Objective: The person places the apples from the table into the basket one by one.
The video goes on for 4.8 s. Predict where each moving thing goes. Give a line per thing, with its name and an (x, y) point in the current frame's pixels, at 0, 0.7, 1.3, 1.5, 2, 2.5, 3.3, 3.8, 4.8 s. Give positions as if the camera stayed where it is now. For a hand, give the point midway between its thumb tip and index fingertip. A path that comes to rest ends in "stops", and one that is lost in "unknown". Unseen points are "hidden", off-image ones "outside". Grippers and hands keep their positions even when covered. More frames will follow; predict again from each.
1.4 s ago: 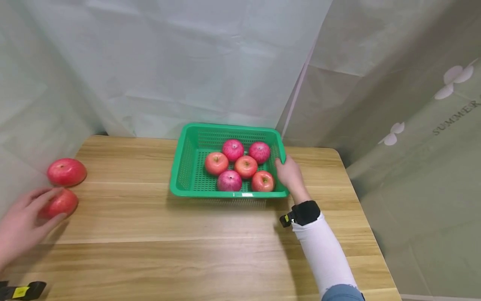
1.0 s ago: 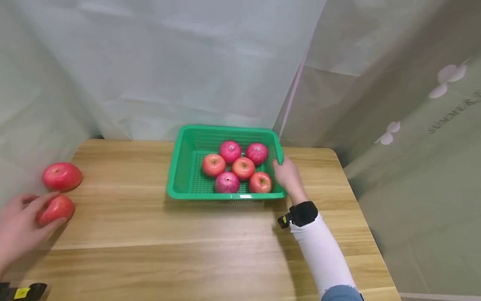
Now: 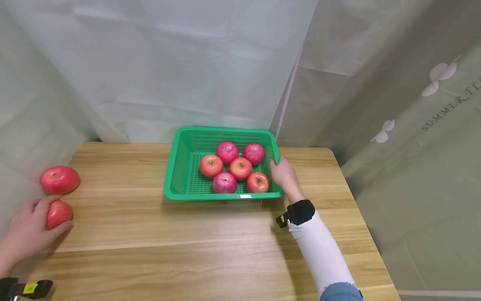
orange-red apple: (58, 214) (62, 213) (65, 208) (70, 207) (82, 198) (107, 183) (171, 152) (194, 149) (196, 152)
left hand: (50, 212) (55, 213) (59, 206) (65, 203) (80, 196) (105, 183) (168, 152) (189, 150) (189, 153)

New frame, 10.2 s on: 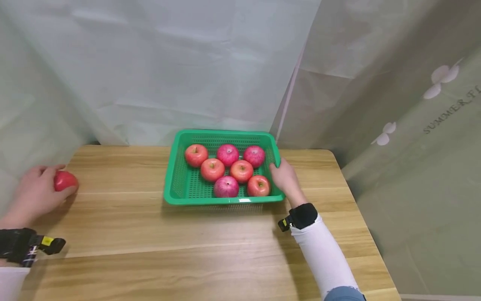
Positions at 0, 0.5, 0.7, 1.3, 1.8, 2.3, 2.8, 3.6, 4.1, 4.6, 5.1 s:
deep red apple: (63, 181) (65, 184) (66, 185) (68, 187) (67, 187) (70, 186) (96, 169) (151, 161) (187, 174) (198, 181) (198, 184)
left hand: (55, 179) (59, 182) (62, 183) (65, 186) (64, 187) (66, 185) (92, 168) (152, 160) (187, 174) (198, 184) (199, 186)

